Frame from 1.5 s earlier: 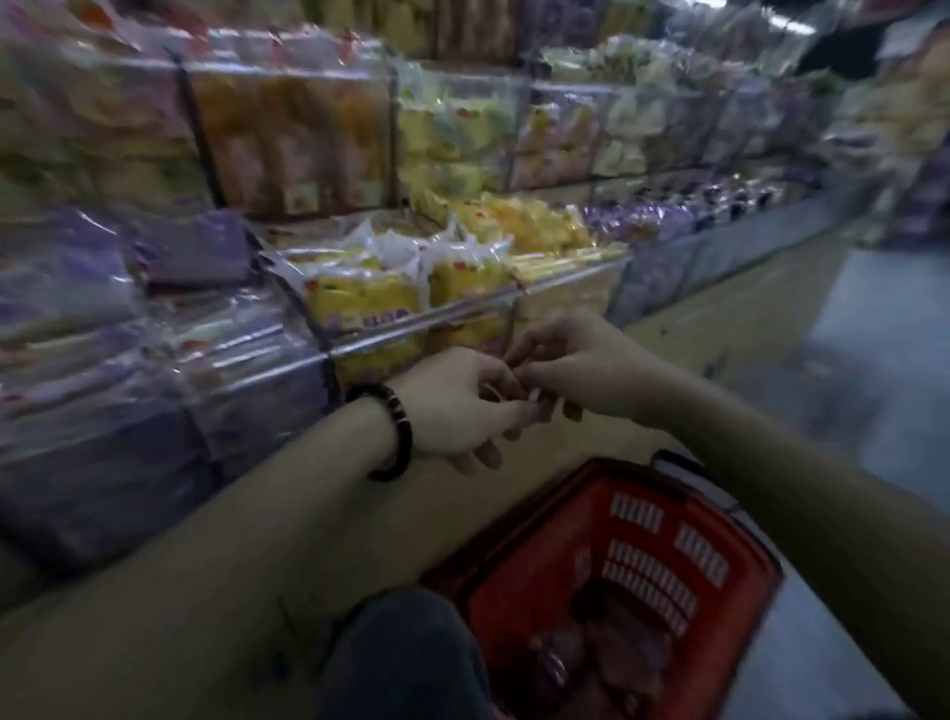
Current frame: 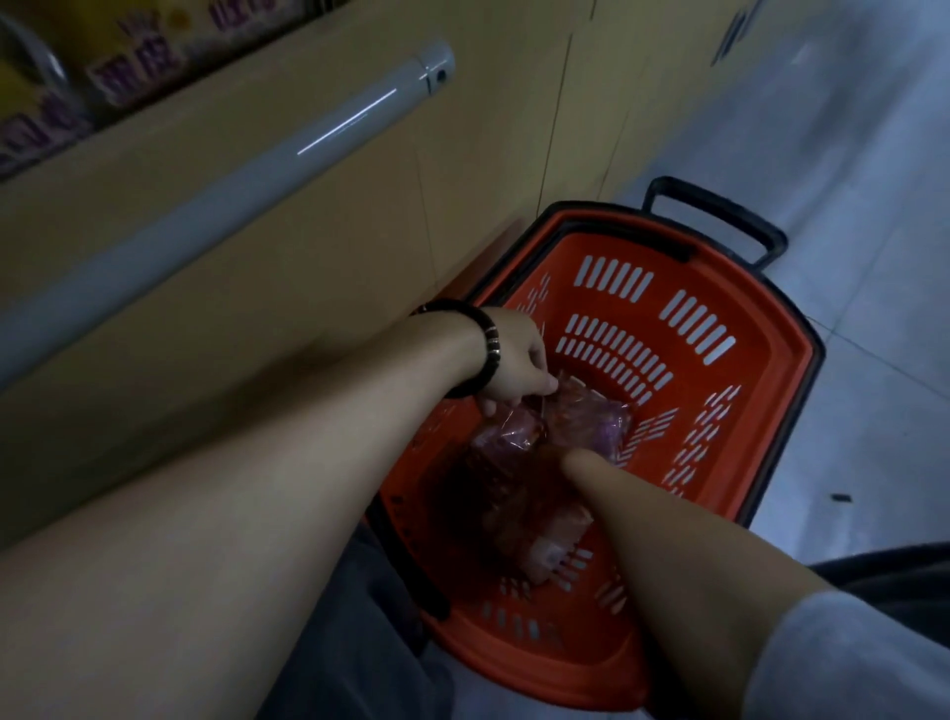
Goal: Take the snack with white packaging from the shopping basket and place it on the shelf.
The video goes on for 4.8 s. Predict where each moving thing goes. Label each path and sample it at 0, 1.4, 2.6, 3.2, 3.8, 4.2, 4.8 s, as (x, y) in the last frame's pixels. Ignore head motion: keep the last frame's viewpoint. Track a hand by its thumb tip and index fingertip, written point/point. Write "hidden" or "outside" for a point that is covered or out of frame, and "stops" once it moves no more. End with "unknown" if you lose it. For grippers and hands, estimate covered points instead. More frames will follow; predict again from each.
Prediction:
white and purple snack packet: hidden (558, 212) (552, 297) (549, 213) (531, 242) (535, 300) hidden
white and purple snack packet: hidden (725, 214) (731, 367) (683, 302) (795, 254) (836, 248) hidden
left hand: (556, 379)/(542, 385) (548, 186)/(544, 149) (575, 192)/(603, 269) (623, 262)/(551, 192) (535, 223)/(507, 173) (548, 172)/(573, 172) unknown
right hand: (532, 472)/(536, 463) (738, 169)/(723, 123) (653, 261)/(655, 223) (676, 288)/(681, 211) (830, 148)/(770, 142) (843, 147)/(790, 128) unknown

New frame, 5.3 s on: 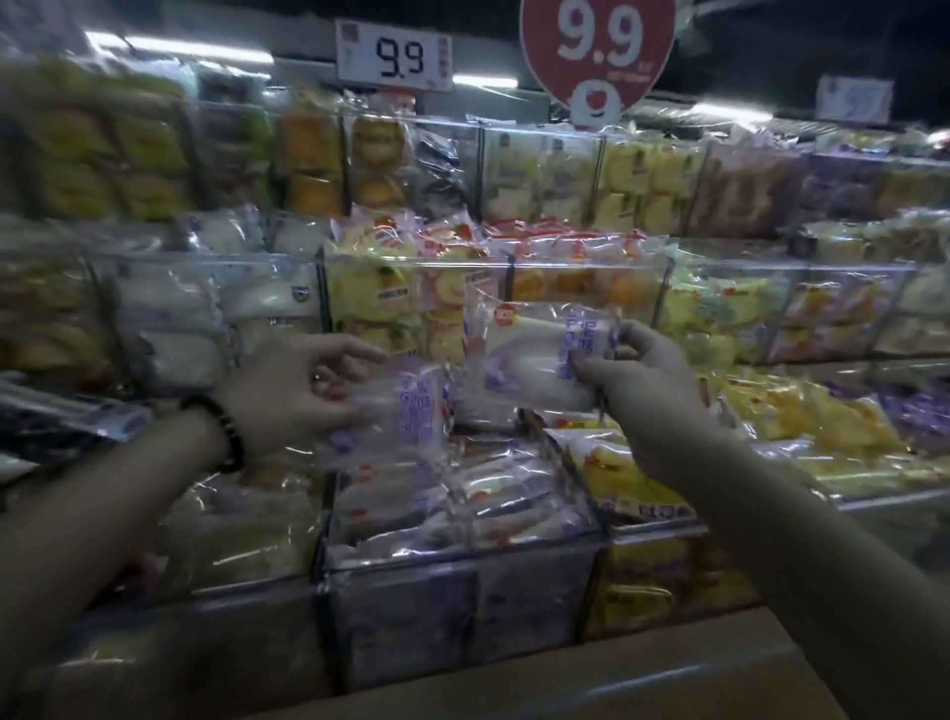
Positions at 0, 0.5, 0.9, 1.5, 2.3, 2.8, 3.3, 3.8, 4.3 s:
white and purple snack packet: (386, 416) (385, 445) (402, 420) (390, 380) stops
white and purple snack packet: (537, 353) (486, 389) (488, 402) (499, 404) stops
left hand: (378, 421)/(384, 370) (385, 458)/(390, 421) (406, 437)/(409, 400) (464, 408)/(474, 387) outside outside outside outside outside
right hand: (569, 363)/(574, 343) (515, 378)/(529, 370) (501, 386)/(497, 357) (554, 399)/(554, 405) outside outside outside outside outside

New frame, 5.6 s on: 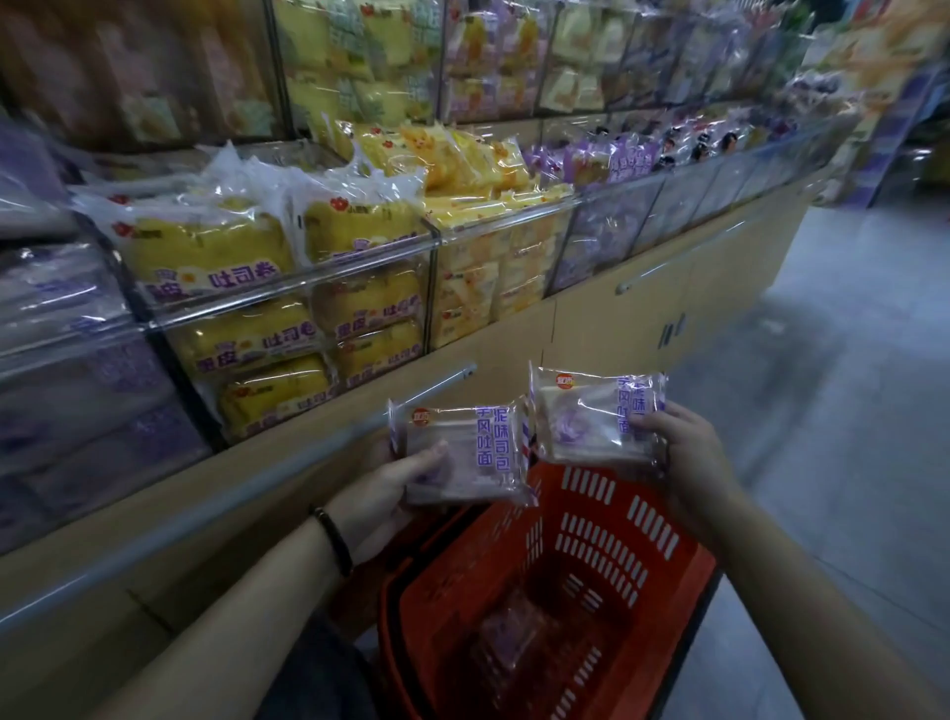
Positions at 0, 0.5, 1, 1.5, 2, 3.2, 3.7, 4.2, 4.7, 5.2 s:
white and purple snack packet: (463, 453) (180, 396) outside outside outside hidden hidden hidden hidden hidden
white and purple snack packet: (597, 420) (371, 315) outside outside outside hidden hidden hidden hidden hidden
white and purple snack packet: hidden hidden hidden hidden hidden (510, 632) (508, 637) (506, 641) (547, 461) (555, 413)
white and purple snack packet: hidden hidden hidden hidden hidden hidden hidden hidden (531, 505) (482, 423)

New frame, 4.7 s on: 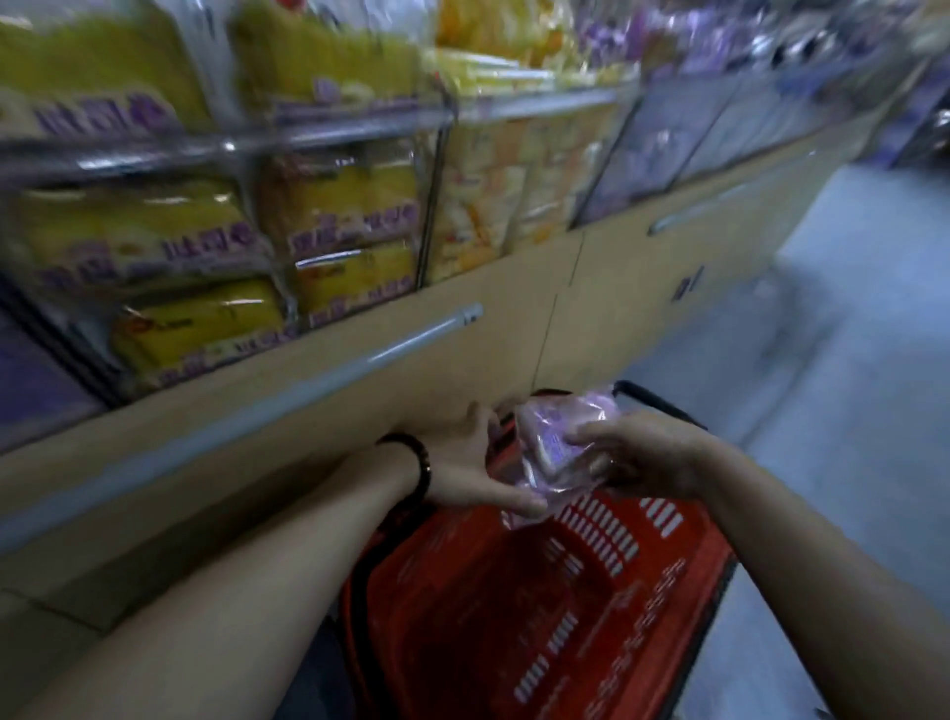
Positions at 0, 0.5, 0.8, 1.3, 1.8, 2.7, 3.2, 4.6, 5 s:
white and purple snack packet: (564, 438) (589, 383) (618, 392) (586, 384) (557, 493) (414, 412) hidden outside outside
white and purple snack packet: (537, 487) (486, 385) (498, 389) (520, 362) (550, 420) (423, 262) hidden hidden hidden
left hand: (544, 506)/(496, 434) (515, 412)/(521, 405) (494, 406)/(492, 389) (564, 382)/(567, 376) (560, 490)/(554, 418) (336, 309)/(315, 268) unknown
right hand: (563, 441)/(576, 447) (577, 401)/(584, 385) (602, 414)/(612, 389) (574, 380)/(561, 379) (540, 472)/(546, 397) (479, 435)/(503, 276) unknown

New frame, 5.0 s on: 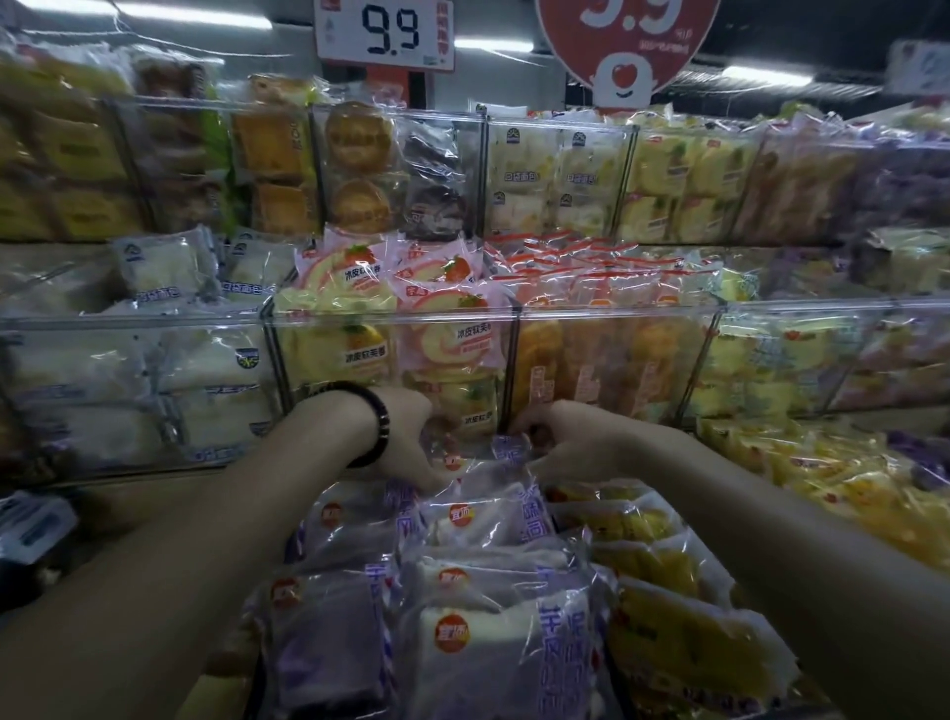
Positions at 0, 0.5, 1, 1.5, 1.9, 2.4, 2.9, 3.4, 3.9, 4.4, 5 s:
white and purple snack packet: (362, 486) (362, 486) (362, 486) (362, 486) (362, 486) (362, 486) (362, 486) (362, 486) (362, 486) (342, 485) (335, 503)
white and purple snack packet: (482, 517) (482, 517) (482, 517) (482, 517) (482, 517) (482, 517) (507, 501) (489, 484) (486, 495) (472, 519) (472, 519)
white and purple snack packet: (482, 468) (483, 459) (485, 446) (489, 450) (482, 456) (480, 471) (484, 444) hidden hidden hidden hidden
left hand: (453, 486)/(456, 424) (450, 481)/(438, 436) (458, 469)/(470, 393) (460, 456)/(440, 422) (447, 455)/(441, 432) (444, 461)/(451, 459) (410, 523)/(435, 488) (386, 563)/(421, 523) (356, 562)/(400, 511) (321, 501)/(323, 469) (354, 502)/(335, 471)
right hand: (511, 471)/(508, 433) (520, 464)/(517, 437) (520, 454)/(529, 397) (525, 453)/(514, 416) (528, 431)/(511, 417) (520, 459)/(510, 465) (540, 493)/(545, 491) (499, 452)/(487, 442) (514, 474)/(499, 471) (394, 459)/(383, 462) (404, 470)/(401, 470)

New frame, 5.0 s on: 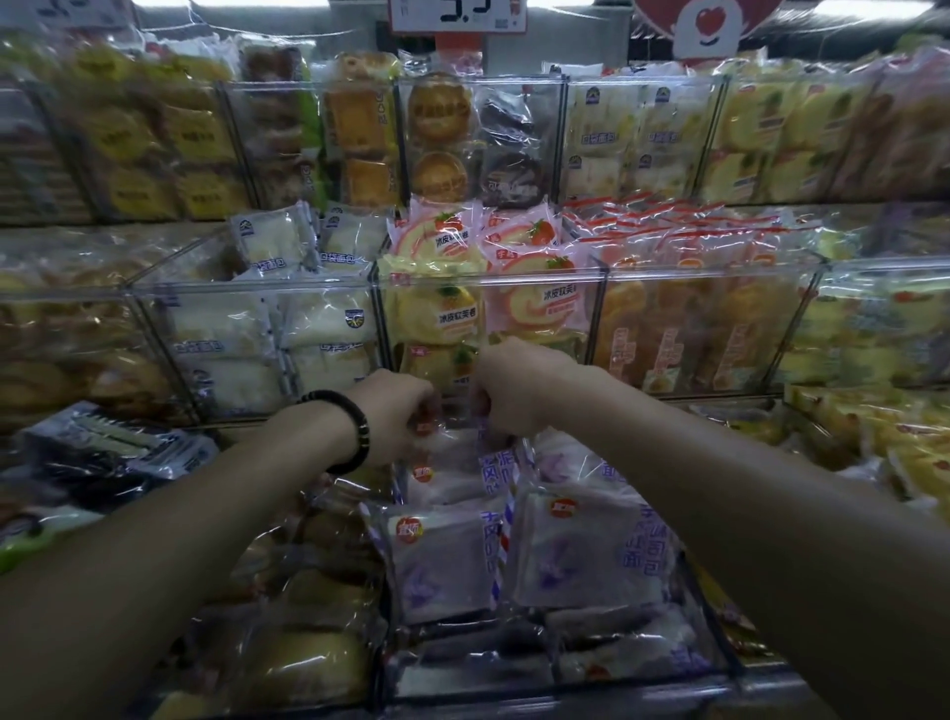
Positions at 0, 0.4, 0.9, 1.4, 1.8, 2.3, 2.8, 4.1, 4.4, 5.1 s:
white and purple snack packet: (450, 441) (452, 425) (456, 427) (456, 429) (454, 440) (439, 408) (457, 445) (470, 409) stops
white and purple snack packet: (591, 546) (591, 546) (591, 546) (591, 546) (591, 546) (591, 546) (591, 546) (606, 473) (581, 478) (582, 481)
white and purple snack packet: (442, 561) (442, 561) (442, 561) (442, 561) (442, 561) (442, 561) (442, 561) (454, 478) (460, 484) (471, 483)
left hand: (450, 449)/(432, 421) (429, 418)/(430, 385) (428, 420)/(413, 391) (423, 486)/(422, 469) (413, 416)/(414, 403) (394, 420)/(398, 371) (433, 457)/(429, 407) (420, 483)/(478, 425) (432, 477)/(488, 430) (453, 483)/(470, 432)
right hand: (495, 422)/(495, 421) (498, 394)/(487, 376) (497, 370)/(487, 358) (522, 447)/(504, 453) (497, 389)/(485, 380) (475, 381)/(475, 370) (506, 419)/(497, 414) (614, 429)/(586, 413) (576, 433)/(555, 421) (610, 462)/(580, 440)

